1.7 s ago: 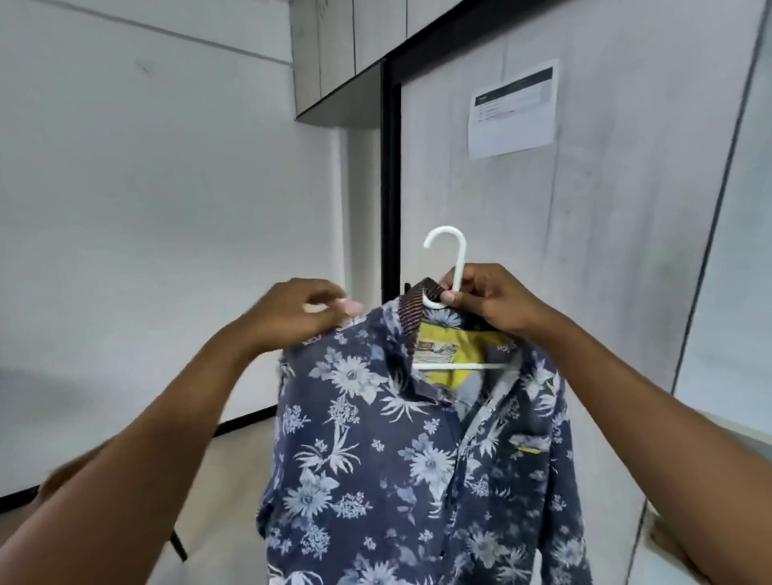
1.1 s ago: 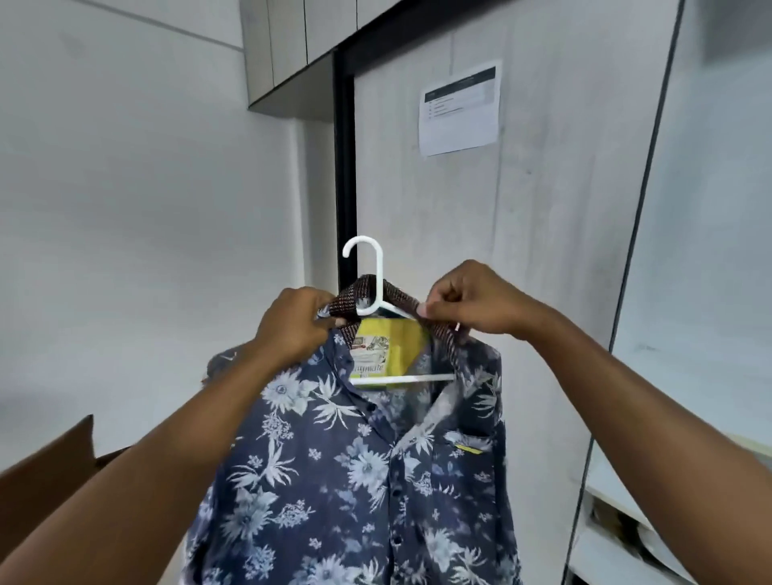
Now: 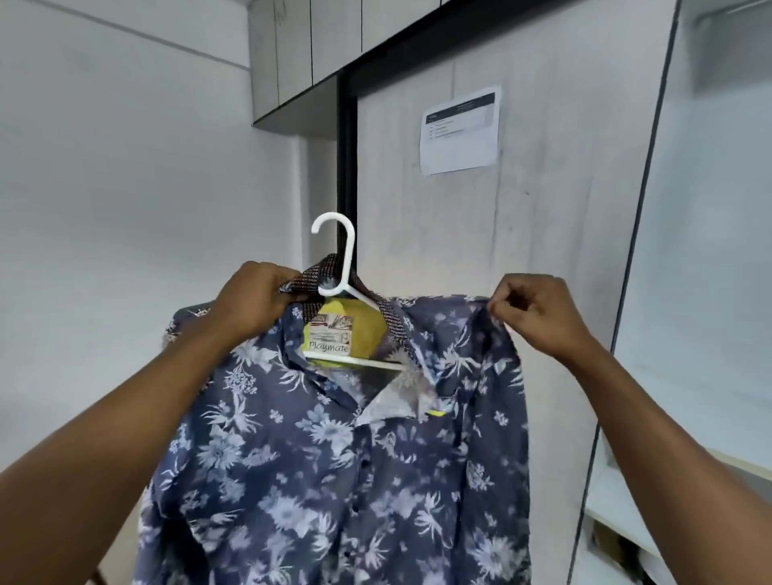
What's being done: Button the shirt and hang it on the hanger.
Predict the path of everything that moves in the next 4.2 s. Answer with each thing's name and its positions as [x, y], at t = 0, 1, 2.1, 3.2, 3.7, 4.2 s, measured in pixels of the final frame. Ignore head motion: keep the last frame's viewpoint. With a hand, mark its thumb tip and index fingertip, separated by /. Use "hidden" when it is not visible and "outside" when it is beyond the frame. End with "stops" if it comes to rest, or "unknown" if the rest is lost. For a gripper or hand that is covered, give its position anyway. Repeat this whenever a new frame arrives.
dark blue floral shirt: [350, 464] [359, 481] [368, 484] [433, 499] [470, 495] [438, 504]
white plastic hanger: [344, 289] [380, 289] [403, 282] [481, 284] [502, 289] [467, 303]
left hand: [302, 294]/[313, 291] [346, 310]/[350, 296] [351, 291]/[354, 294] [305, 333]/[300, 331] [343, 341]/[338, 340] [457, 283]/[453, 264]
right hand: [494, 312]/[493, 320] [366, 233]/[366, 241] [402, 213]/[394, 225] [467, 201]/[459, 222] [485, 208]/[478, 228] [454, 223]/[448, 235]

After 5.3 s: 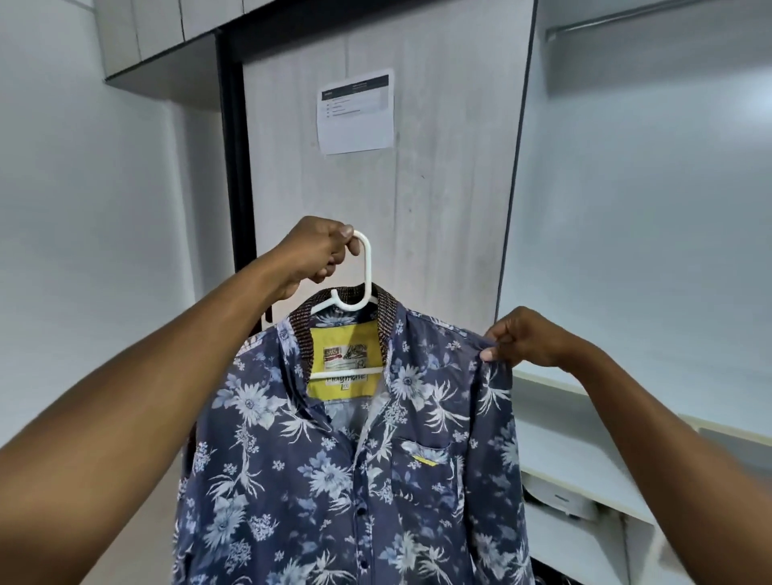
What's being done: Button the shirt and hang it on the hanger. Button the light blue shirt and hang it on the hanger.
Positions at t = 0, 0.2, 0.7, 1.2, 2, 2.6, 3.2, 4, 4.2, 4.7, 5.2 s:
dark blue floral shirt: [356, 476] [371, 475] [522, 359] [769, 226] outside outside [766, 209] outside outside hidden hidden
white plastic hanger: [358, 304] [383, 304] [476, 245] outside outside outside outside hidden hidden hidden hidden
left hand: [346, 226]/[355, 253] [370, 228]/[376, 253] [476, 179]/[484, 199] [756, 75]/[703, 45] outside outside outside [658, 428]/[634, 418] [557, 519]/[533, 504] outside unknown
right hand: [478, 362]/[494, 360] [487, 359]/[485, 353] [588, 277]/[606, 308] outside outside outside outside [689, 459]/[692, 450] [579, 539]/[580, 525] outside unknown

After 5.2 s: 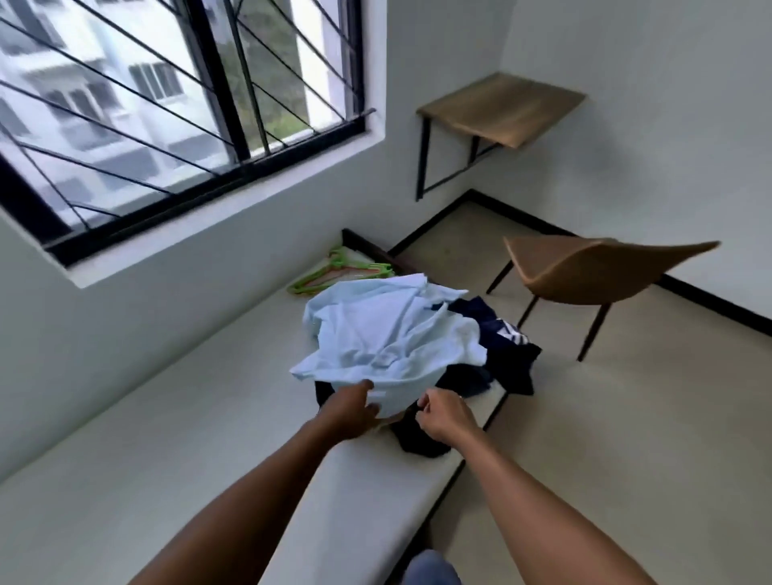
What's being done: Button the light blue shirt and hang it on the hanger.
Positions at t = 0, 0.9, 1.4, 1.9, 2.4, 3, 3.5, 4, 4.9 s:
light blue shirt: [388, 335] [394, 305] [374, 289] [376, 319] [487, 494] outside outside outside outside
left hand: [380, 406]/[371, 389] [355, 361]/[328, 317] [319, 280]/[326, 282] [290, 343]/[286, 289] outside unknown
right hand: [419, 415]/[424, 414] [362, 307]/[373, 320] [343, 309]/[355, 271] [343, 199]/[369, 176] outside/[718, 377] unknown

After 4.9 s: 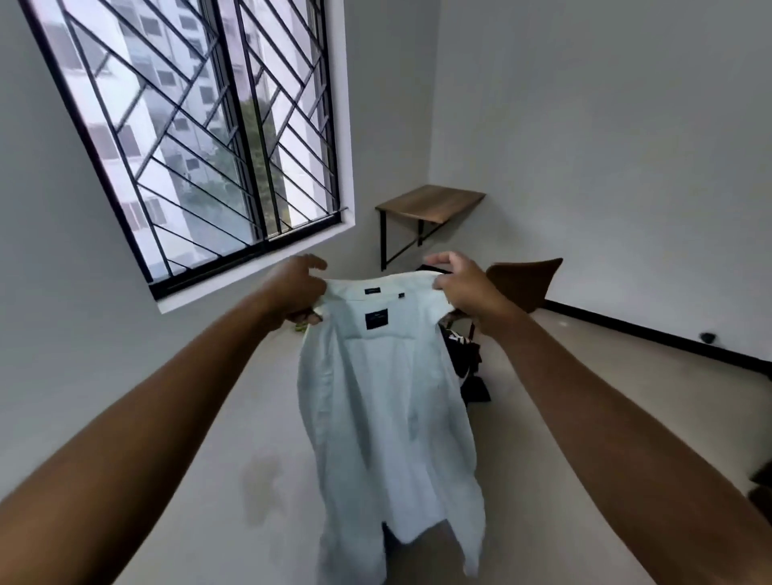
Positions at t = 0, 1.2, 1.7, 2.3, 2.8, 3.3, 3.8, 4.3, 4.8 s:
light blue shirt: [388, 422] [264, 395] [305, 383] [279, 362] [262, 360] [260, 367] [258, 399] [251, 376] [302, 335]
left hand: [316, 290]/[326, 282] [278, 258]/[250, 263] [307, 239]/[259, 231] [309, 208]/[285, 212] [284, 205]/[249, 210] [280, 210]/[249, 220] [276, 270]/[281, 269] [274, 265]/[265, 271] [305, 262]/[301, 270]
right hand: [438, 284]/[424, 270] [332, 257]/[363, 267] [311, 227]/[315, 215] [325, 300]/[332, 302] [308, 311]/[313, 304] [290, 315]/[298, 317] [288, 284]/[293, 287] [281, 261]/[276, 264] [318, 267]/[321, 264]

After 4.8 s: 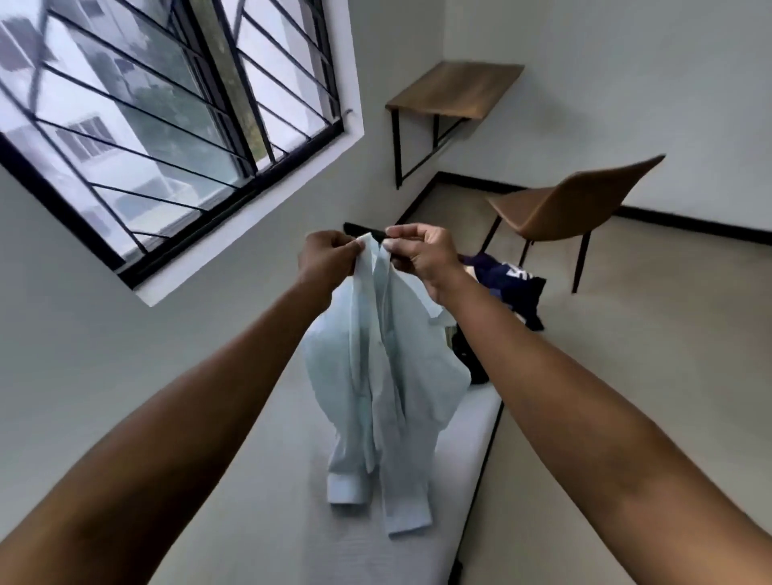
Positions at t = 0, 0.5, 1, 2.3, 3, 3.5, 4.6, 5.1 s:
light blue shirt: [384, 368] [400, 376] [393, 429] [381, 448] [376, 449] [376, 446] [373, 443] [376, 449]
left hand: [364, 245]/[360, 258] [411, 311]/[407, 314] [427, 407]/[428, 409] [413, 437]/[412, 438] [411, 441]/[410, 440] [410, 444]/[411, 443] [412, 439]/[413, 445] [386, 413]/[393, 419]
right hand: [385, 249]/[388, 241] [426, 318]/[436, 312] [427, 407]/[436, 402] [414, 441]/[426, 438] [416, 446]/[423, 441] [418, 447]/[428, 443] [414, 446]/[428, 439] [406, 447]/[406, 448]

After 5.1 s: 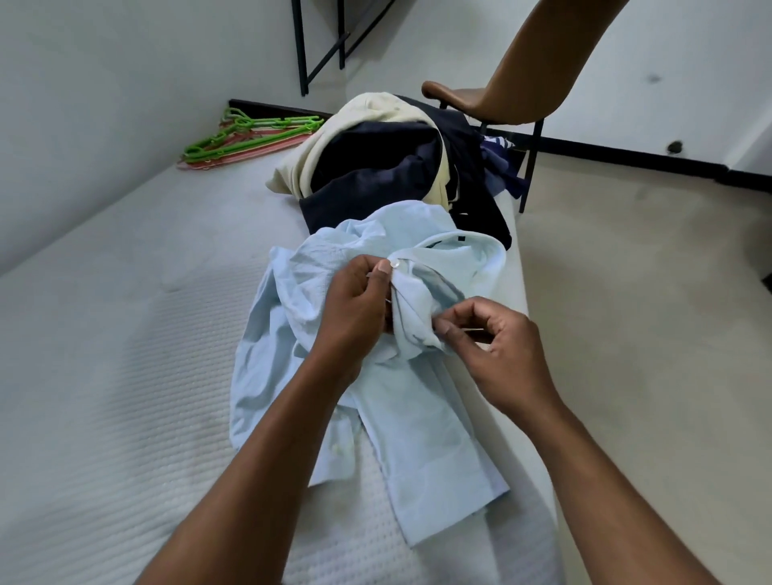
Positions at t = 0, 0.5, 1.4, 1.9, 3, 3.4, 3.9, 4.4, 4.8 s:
light blue shirt: [368, 350] [372, 352] [365, 358] [362, 363] [392, 362] [382, 363] [382, 367] [379, 370] [377, 370]
left hand: [381, 262]/[395, 279] [371, 247]/[393, 261] [368, 248]/[380, 270] [367, 264]/[376, 285] [442, 289]/[439, 288] [434, 297]/[423, 302] [438, 302]/[435, 305] [433, 306]/[426, 311] [427, 305]/[433, 312]
right hand: [440, 324]/[442, 324] [405, 334]/[416, 314] [404, 347]/[411, 343] [433, 332]/[434, 317] [455, 292]/[449, 293] [469, 294]/[491, 279] [456, 298]/[471, 285] [461, 304]/[465, 292] [447, 313]/[461, 295]

